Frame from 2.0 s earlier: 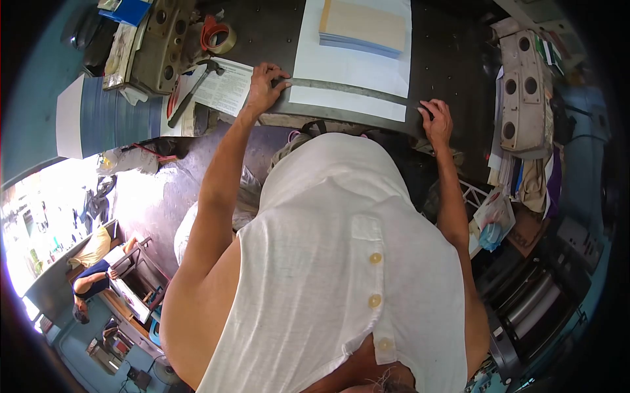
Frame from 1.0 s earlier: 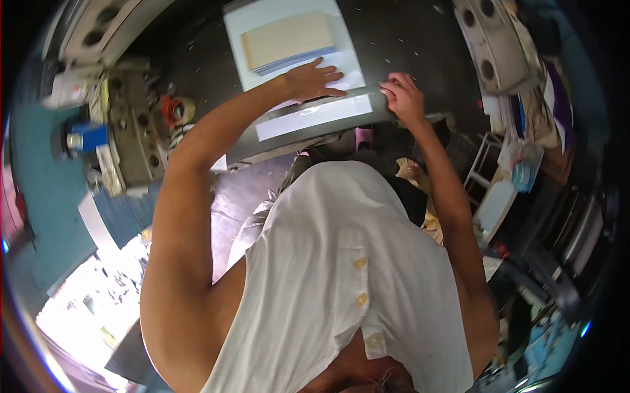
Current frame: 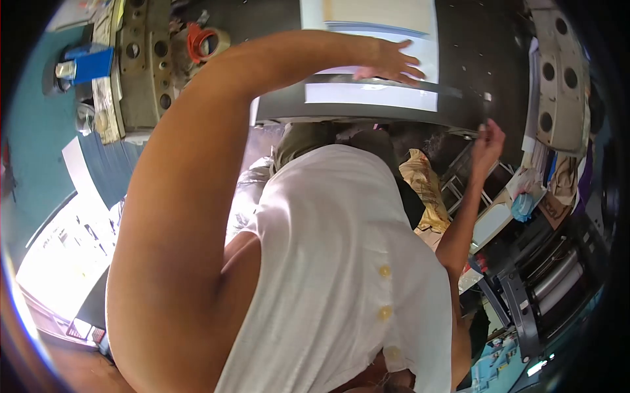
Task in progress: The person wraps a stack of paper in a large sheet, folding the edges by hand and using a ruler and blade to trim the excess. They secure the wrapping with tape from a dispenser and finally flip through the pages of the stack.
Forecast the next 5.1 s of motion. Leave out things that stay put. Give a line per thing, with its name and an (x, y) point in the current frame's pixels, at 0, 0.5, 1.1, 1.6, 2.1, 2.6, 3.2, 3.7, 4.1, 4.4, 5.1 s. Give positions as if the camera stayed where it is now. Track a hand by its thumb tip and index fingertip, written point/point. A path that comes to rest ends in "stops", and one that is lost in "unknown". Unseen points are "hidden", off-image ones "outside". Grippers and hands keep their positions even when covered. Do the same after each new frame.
steel ruler: (374, 80) (364, 80) (367, 80) (374, 80) (375, 79) (377, 80) (401, 82) stops
red utility knife: (487, 106) (338, 86) (325, 83) (334, 83) (365, 85) (426, 91) (491, 105) (510, 117) stops
white paper strip: (372, 94) (372, 94) (372, 94) (372, 94) (372, 94) (372, 94) (372, 94) (401, 96) (409, 101) (409, 104) (451, 144)
left hand: (351, 76)/(417, 86) (338, 78)/(407, 85) (339, 74)/(408, 83) (343, 77)/(412, 86) (336, 78)/(404, 87) (334, 81)/(411, 85) (331, 83)/(409, 84) (369, 122)/(399, 114) (366, 121)/(388, 110) (373, 119)/(386, 108) (413, 136)/(420, 121)
right hand: (481, 127)/(487, 120) (349, 98)/(333, 80) (336, 94)/(326, 78) (349, 95)/(339, 79) (378, 98)/(372, 83) (440, 106)/(432, 89) (498, 119)/(501, 109) (436, 114)/(455, 100) (397, 125)/(410, 108) (399, 127)/(402, 125) (461, 179)/(463, 170)

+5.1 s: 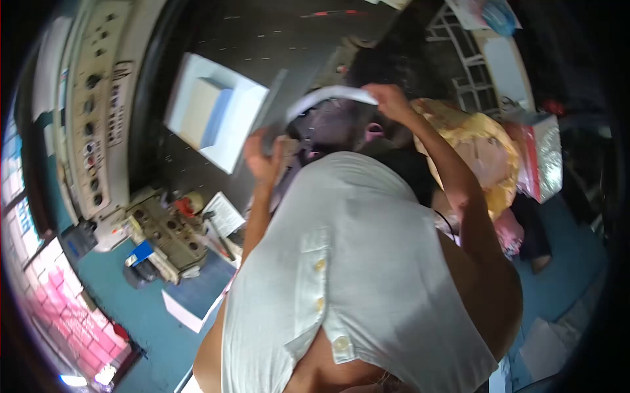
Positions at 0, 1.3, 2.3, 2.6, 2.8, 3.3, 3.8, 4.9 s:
steel ruler: (258, 120) (261, 131) (289, 3) (332, 27) stops
large white paper sheet: hidden hidden hidden hidden hidden (233, 155) (244, 145) hidden
left hand: (279, 139)/(266, 129) (248, 177)/(242, 177) (227, 160)/(226, 169) (219, 163)/(224, 167) (222, 165)/(225, 169) (205, 158)/(205, 156) (212, 168)/(223, 172) (239, 175)/(242, 185)
right hand: (374, 96)/(362, 90) (287, 102)/(266, 91) (315, 35)/(312, 18) (262, 100)/(267, 80) (262, 103)/(270, 83) (255, 99)/(265, 78) (257, 96)/(263, 91) (275, 104)/(284, 107)

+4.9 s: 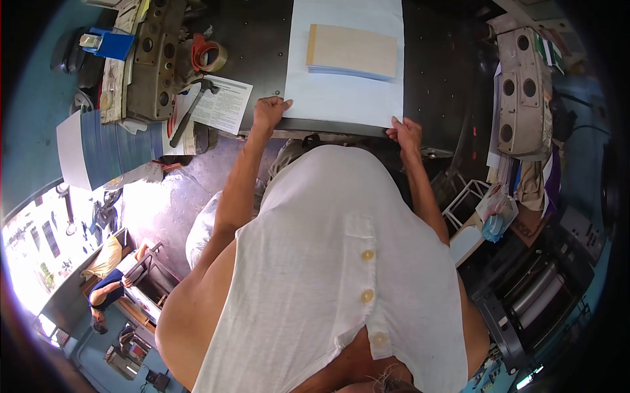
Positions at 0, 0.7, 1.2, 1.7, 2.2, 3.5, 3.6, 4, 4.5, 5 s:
left hand: (290, 101)/(282, 111) (319, 119)/(314, 100) (309, 79)/(303, 70) (308, 73)/(304, 71) (312, 69)/(301, 60) (313, 71)/(307, 67) (313, 73)/(304, 61) (323, 77)/(314, 55) (312, 83)/(312, 52) (359, 70)/(361, 49)
right hand: (392, 117)/(393, 127) (373, 120)/(382, 103) (382, 85)/(389, 80) (382, 76)/(392, 81) (380, 79)/(393, 68) (378, 78)/(387, 80) (379, 79)/(388, 76) (382, 77)/(378, 60) (378, 76)/(385, 58) (405, 93)/(413, 72)

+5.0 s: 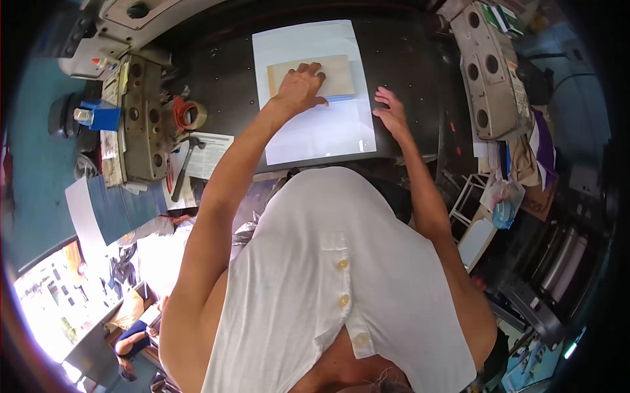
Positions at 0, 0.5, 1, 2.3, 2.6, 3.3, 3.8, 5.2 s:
left hand: (321, 101)/(319, 81) (317, 93)/(316, 84) (293, 85)/(303, 55) (273, 86)/(268, 88) (252, 88)/(252, 92) (244, 87)/(243, 91) (325, 113)/(337, 95) (384, 126)/(392, 121)
right hand: (373, 111)/(377, 87) (377, 111)/(377, 90) (378, 110)/(377, 90) (377, 110)/(376, 92) (378, 110)/(376, 92) (378, 109)/(376, 92) (395, 113)/(395, 99) (538, 169)/(552, 152)

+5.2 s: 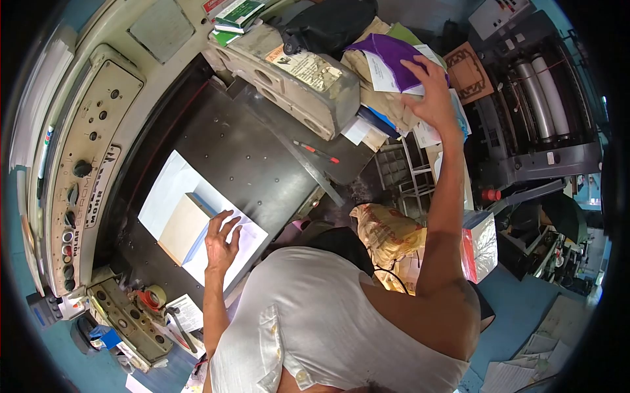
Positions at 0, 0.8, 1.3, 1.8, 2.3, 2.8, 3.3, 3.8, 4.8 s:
stack of tan-covered paper booklets: (187, 228) (187, 228) (187, 228) (187, 228) (187, 228) (187, 228) (187, 228) (185, 229) (171, 235)
purple cloth: (394, 57) (394, 55) (417, 41) (451, 16) (381, 44) (369, 60) stops
left hand: (238, 229)/(239, 220) (304, 161)/(315, 149) (383, 89)/(393, 74) (378, 95)/(393, 81) (371, 148)/(380, 139) (238, 282)/(219, 265) (227, 281)/(212, 271) (159, 242)/(173, 236) (226, 295)/(217, 281)
right hand: (409, 96)/(405, 62) (426, 72)/(418, 61) (452, 21)/(451, 18) outside (395, 48)/(387, 40) (267, 245)/(247, 237) (250, 258)/(225, 242) (178, 210)/(192, 206) (260, 250)/(245, 252)

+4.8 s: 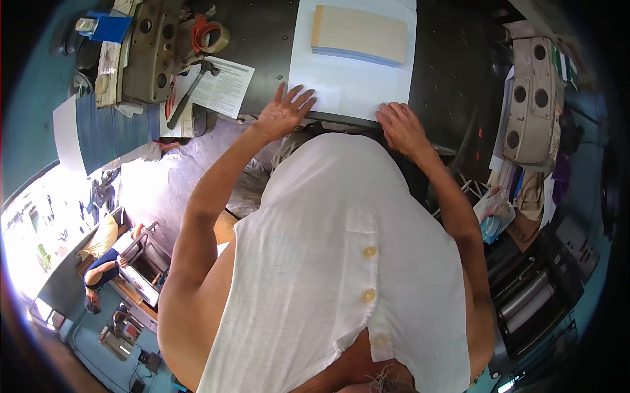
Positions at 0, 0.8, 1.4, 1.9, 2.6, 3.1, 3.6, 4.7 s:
large white paper sheet: (355, 51) (355, 49) (354, 28) (357, 30) (356, 32) (357, 33) (357, 27) (355, 25)
left hand: (299, 117)/(313, 98) (303, 95)/(305, 93) (328, 59)/(325, 54) (333, 24)/(327, 21) (333, 24)/(328, 23) (333, 16)/(333, 3) (369, 84)/(382, 50) unknown
right hand: (388, 130)/(379, 116) (376, 120)/(376, 104) (392, 66)/(391, 61) (391, 34)/(395, 32) (391, 32)/(395, 30) (392, 28)/(396, 11) (392, 28)/(395, 9) outside

